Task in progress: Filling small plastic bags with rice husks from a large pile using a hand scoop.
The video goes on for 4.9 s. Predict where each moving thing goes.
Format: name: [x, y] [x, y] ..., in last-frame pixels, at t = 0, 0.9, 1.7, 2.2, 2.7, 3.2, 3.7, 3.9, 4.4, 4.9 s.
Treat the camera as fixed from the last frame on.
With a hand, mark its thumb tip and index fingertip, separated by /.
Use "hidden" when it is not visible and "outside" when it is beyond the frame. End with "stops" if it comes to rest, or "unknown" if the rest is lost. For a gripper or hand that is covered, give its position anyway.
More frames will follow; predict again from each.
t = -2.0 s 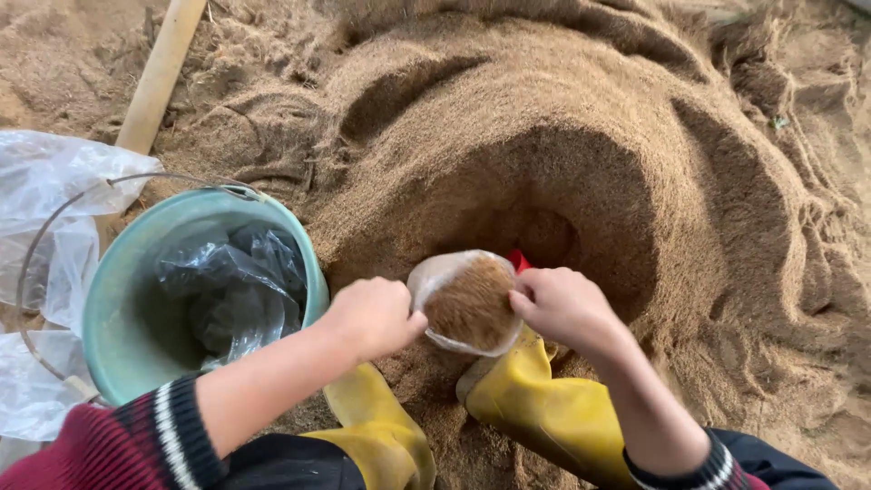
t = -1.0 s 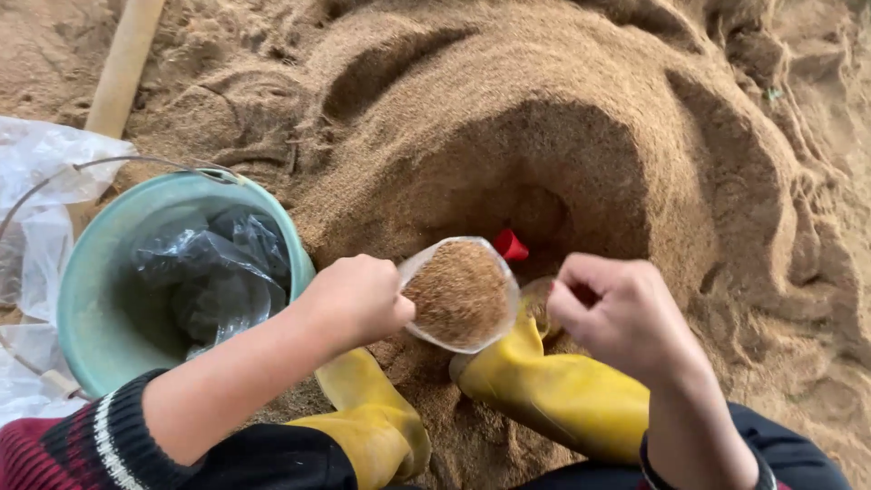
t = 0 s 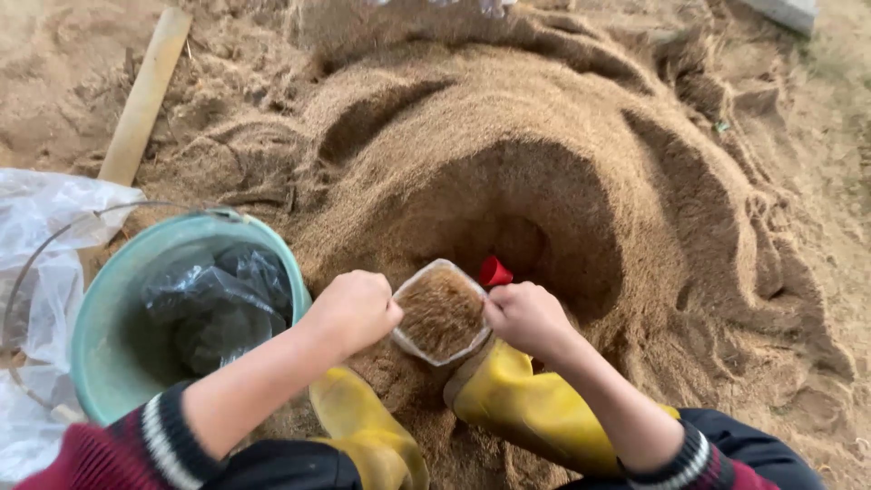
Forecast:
left hand: [385, 312]/[373, 322] [391, 296]/[380, 319] [399, 321]/[386, 338] [401, 322]/[384, 345] [396, 322]/[389, 336] [400, 324]/[382, 347] [403, 317]/[394, 335] [400, 319]/[394, 336] [400, 322]/[391, 342] [408, 329]/[396, 349]
right hand: [488, 312]/[500, 325] [497, 309]/[514, 331] [418, 319]/[416, 293] [454, 226]/[460, 199] [445, 334]/[439, 316] [472, 264]/[453, 243] [448, 348]/[432, 322] [462, 337]/[452, 323] [470, 298]/[452, 268] [466, 273]/[457, 255]

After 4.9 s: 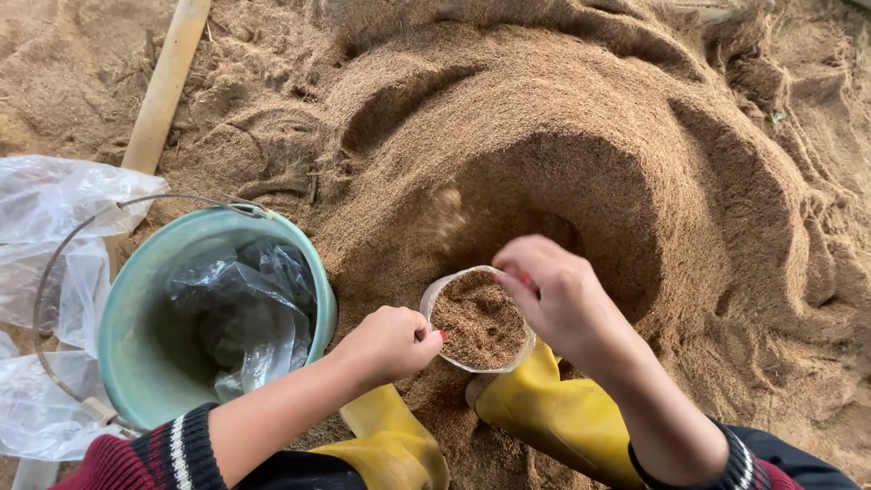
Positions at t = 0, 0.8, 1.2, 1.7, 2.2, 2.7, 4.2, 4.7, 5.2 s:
small clear plastic bag of rice husks: [478, 320] [480, 319] [463, 315] [466, 315] [475, 309] [471, 289] [458, 308] [460, 300] [462, 328]
left hand: [432, 342]/[418, 360] [428, 316]/[420, 344] [432, 319]/[412, 334] [419, 325]/[407, 341] [420, 320]/[411, 334] [415, 296]/[402, 312] [456, 326]/[445, 336] [452, 329]/[444, 329] [426, 329]/[415, 341]
right hand: [499, 290]/[490, 271] [531, 309]/[548, 329] [501, 304]/[514, 321] [508, 322]/[524, 339] [513, 328]/[531, 342] [513, 330]/[527, 351] [436, 349]/[442, 291] [448, 310]/[441, 291] [466, 351]/[474, 299]

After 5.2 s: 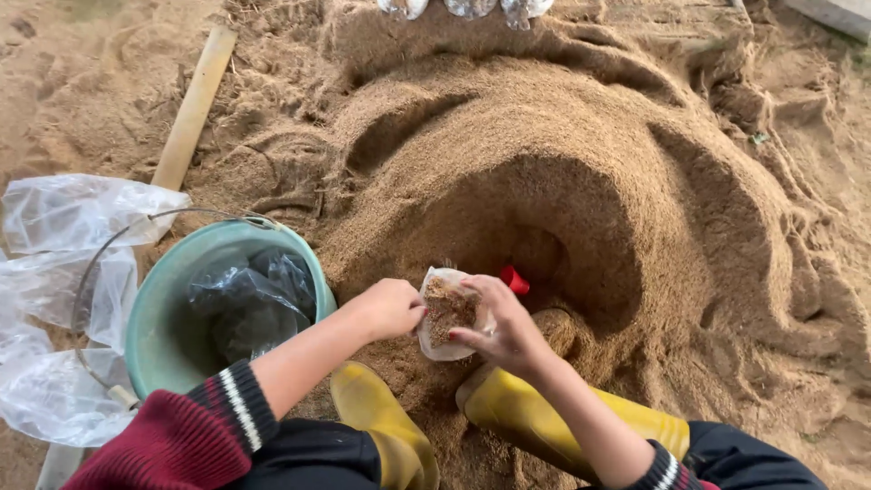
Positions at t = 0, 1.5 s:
left hand: [420, 316]/[410, 328] [439, 314]/[444, 317]
right hand: [455, 334]/[463, 286] [433, 348]/[460, 261]

